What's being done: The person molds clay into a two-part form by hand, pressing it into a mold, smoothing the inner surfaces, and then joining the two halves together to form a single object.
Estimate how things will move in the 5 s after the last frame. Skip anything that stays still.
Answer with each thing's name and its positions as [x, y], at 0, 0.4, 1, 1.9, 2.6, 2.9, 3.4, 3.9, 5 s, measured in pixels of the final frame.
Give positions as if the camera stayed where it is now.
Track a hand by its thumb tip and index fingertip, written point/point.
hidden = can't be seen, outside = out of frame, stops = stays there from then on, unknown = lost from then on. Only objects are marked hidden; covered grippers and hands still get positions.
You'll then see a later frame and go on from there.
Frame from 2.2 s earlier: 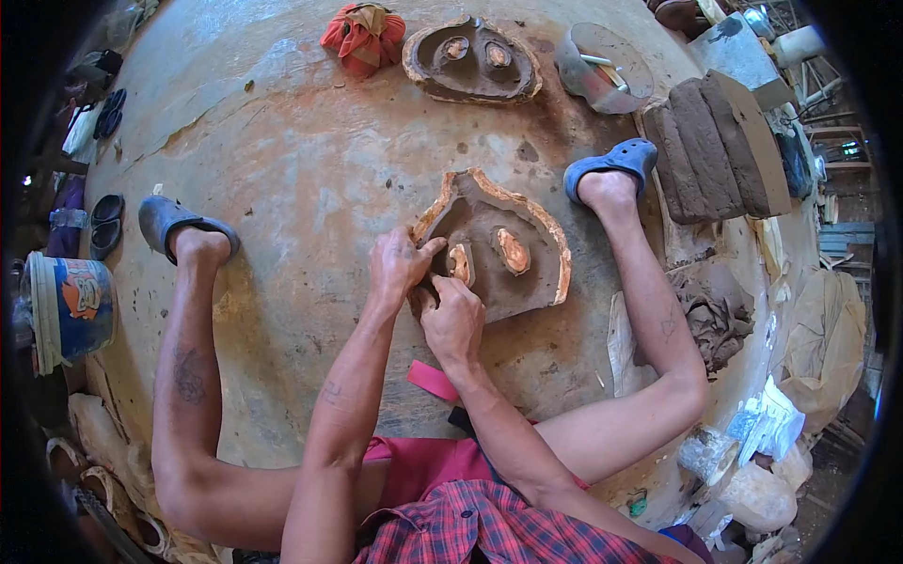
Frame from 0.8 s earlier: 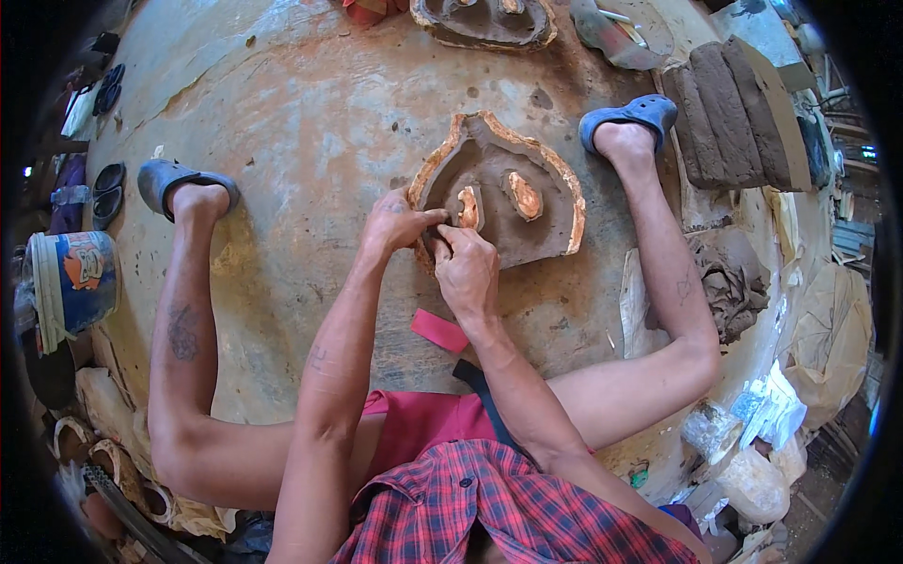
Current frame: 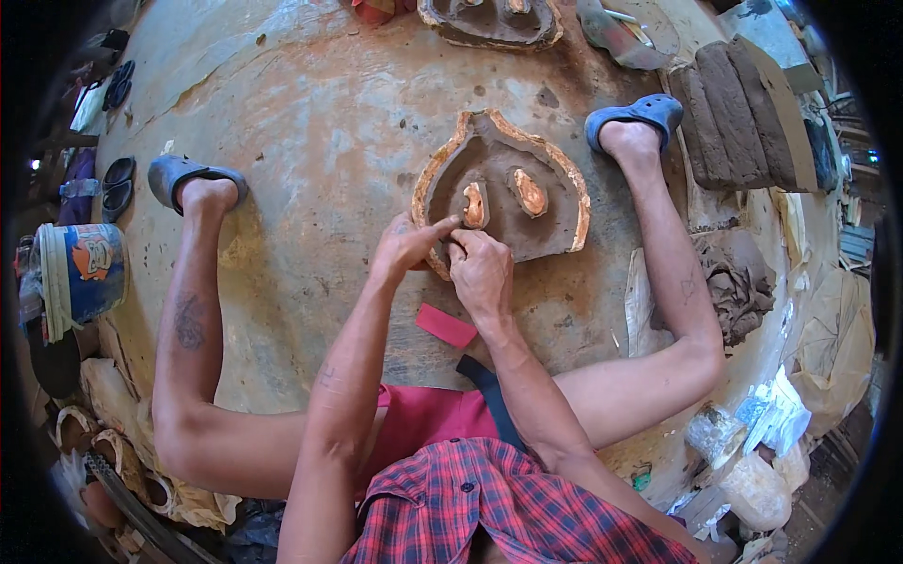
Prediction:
clay-lined plaster mold half: [501, 192] [502, 192] [499, 192] [492, 190] [509, 198] [515, 193] [507, 194] [506, 194] [451, 191]
left hand: [447, 230]/[438, 227] [454, 227]/[443, 231] [459, 242]/[451, 240] [467, 256]/[450, 239] [419, 230]/[447, 240] [426, 229]/[448, 233] [419, 226]/[446, 231] [417, 225]/[440, 232] [429, 248]/[393, 207]
right hand: [450, 242]/[452, 230] [456, 249]/[457, 237] [487, 247]/[491, 228] [490, 242]/[501, 219] [435, 216]/[477, 181] [453, 289]/[468, 221] [499, 299]/[468, 241] [506, 303]/[471, 247] [734, 317]/[761, 329]

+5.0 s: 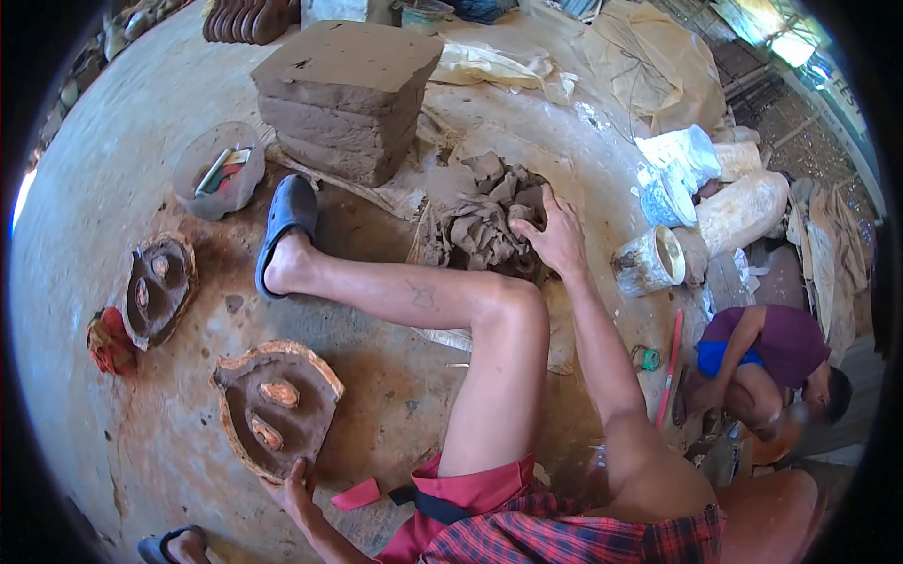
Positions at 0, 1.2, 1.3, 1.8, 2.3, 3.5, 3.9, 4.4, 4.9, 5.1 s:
rolled clay coil: hidden [480, 269] [467, 280] [391, 341] [309, 407] [275, 416] [281, 418] [275, 391] [314, 397] [318, 394]
left hand: [298, 464]/[261, 461] [239, 438]/[205, 422] [253, 406]/[237, 356] [266, 499]/[234, 373] [222, 458]/[240, 310] [215, 413]/[235, 349] [234, 426]/[245, 351] [234, 376]/[241, 342] [313, 397]/[297, 379] [316, 388]/[293, 372]
right hand: [514, 221]/[550, 185] [451, 254]/[455, 218] [363, 365]/[360, 307] [262, 414]/[270, 315] [234, 471]/[238, 311] [298, 358]/[316, 283] [254, 399]/[271, 320] [310, 406]/[308, 380] [334, 413]/[338, 397] [334, 409]/[336, 384]

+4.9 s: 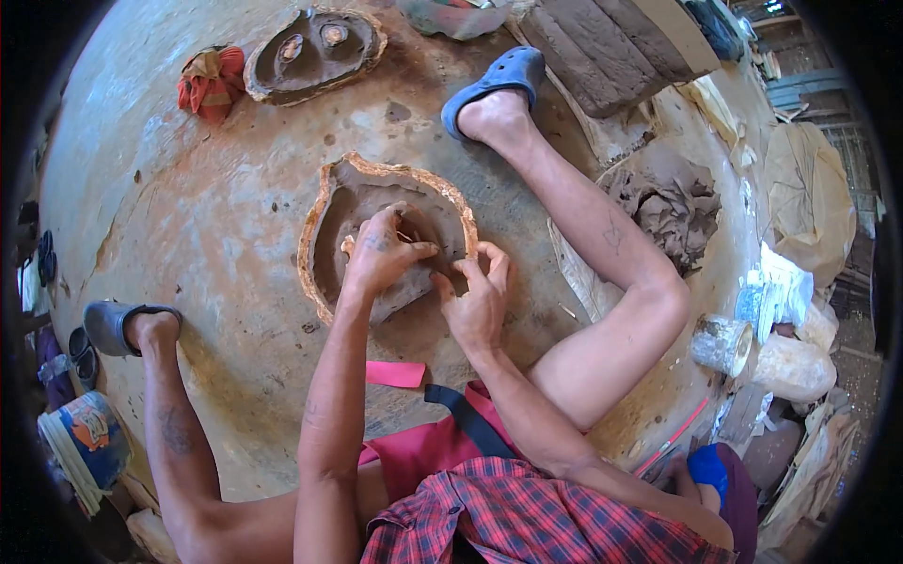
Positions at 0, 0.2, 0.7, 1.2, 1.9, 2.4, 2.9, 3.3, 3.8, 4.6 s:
rolled clay coil: [430, 251] [435, 251] [443, 239] [441, 223] [437, 209] [433, 204] [428, 198] [418, 194] [402, 194] hidden
left hand: [432, 251]/[423, 224] [439, 244]/[422, 214] [444, 233]/[423, 203] [441, 210]/[423, 194] [430, 205]/[413, 193] [423, 200]/[404, 190] [419, 197]/[397, 188] [413, 193]/[394, 188] [391, 191]/[382, 184] [295, 232]/[289, 230]
right hand: [440, 279]/[457, 267] [440, 276]/[463, 254] [446, 260]/[474, 238] [448, 245]/[471, 229] [446, 229]/[465, 215] [443, 221]/[459, 201] [433, 207]/[448, 186] [426, 201]/[443, 181] [406, 197]/[431, 178] [387, 198]/[418, 169]

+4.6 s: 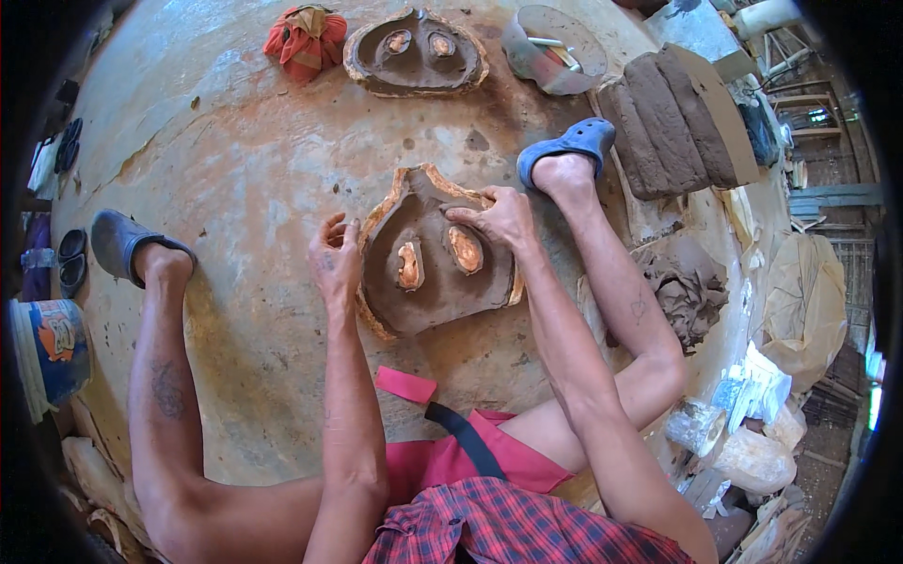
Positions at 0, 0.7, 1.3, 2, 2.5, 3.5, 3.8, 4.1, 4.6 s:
left hand: [348, 220]/[340, 216] [359, 224]/[363, 232] stops
right hand: [448, 219]/[479, 200] [433, 203]/[477, 198] [429, 192]/[470, 176] [398, 216]/[427, 180] [389, 204]/[427, 167] [398, 223]/[428, 175] [390, 216]/[427, 168] [392, 211]/[429, 163] [440, 180]/[464, 163]

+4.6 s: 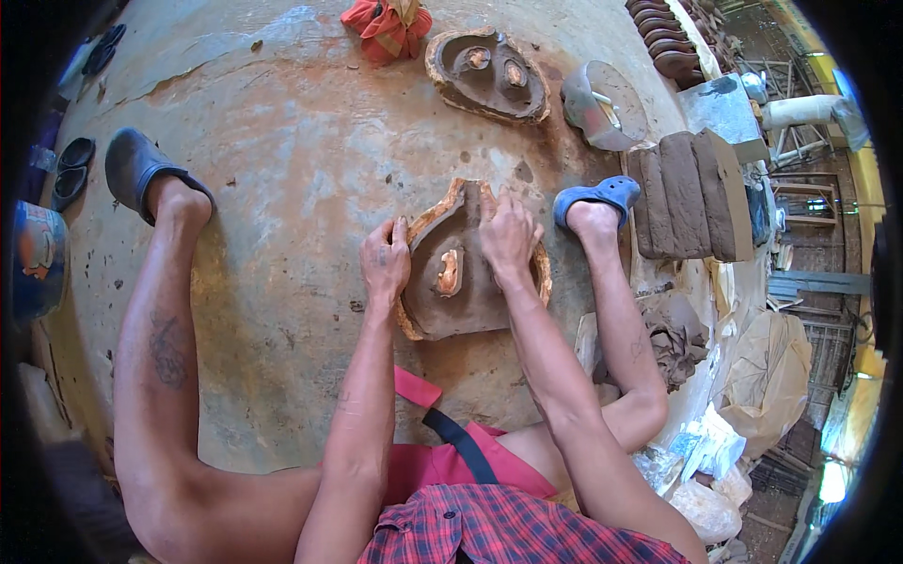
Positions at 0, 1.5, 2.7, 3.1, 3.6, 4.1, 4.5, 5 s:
clay-lined plaster mold half: [470, 262] [468, 262] [475, 255] [474, 259] [472, 261] [442, 259] [425, 249] [427, 249]
left hand: [403, 219]/[404, 231] [400, 219]/[400, 226] [412, 214]/[406, 223] [411, 215]/[404, 218] [409, 215]/[405, 219] [384, 211]/[387, 217] [375, 208]/[378, 219] [371, 217]/[374, 218]
right hand: [487, 198]/[509, 188] [477, 223]/[517, 211] [526, 234]/[558, 227] [547, 244]/[530, 216] [550, 324]/[526, 283] [578, 328]/[580, 315] [673, 348]/[706, 349] [676, 347]/[679, 344]

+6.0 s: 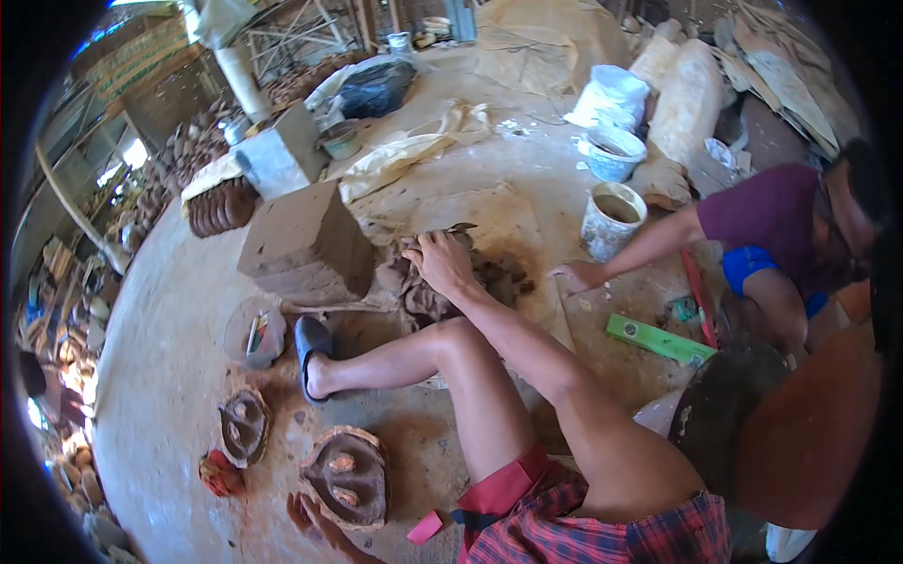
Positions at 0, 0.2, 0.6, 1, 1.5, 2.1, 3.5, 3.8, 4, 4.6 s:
rolled clay coil: hidden hidden hidden hidden hidden hidden [327, 462] [313, 538] [317, 544] [320, 543]
left hand: [299, 499]/[287, 497] [308, 499]/[302, 498] [312, 496]/[304, 494] [304, 447]/[317, 424] [295, 503]/[284, 448] [272, 511]/[254, 443] [297, 483]/[295, 442] [286, 542]/[285, 531] [288, 550]/[287, 537] [291, 550]/[292, 535]
right hand: [403, 255]/[423, 246] [446, 267]/[451, 263] [448, 263]/[451, 256] [356, 442]/[357, 434] [323, 519]/[287, 457] [298, 436]/[293, 378] [287, 448]/[285, 399] [335, 465]/[320, 455] [354, 468]/[339, 464] [339, 454]/[323, 423]

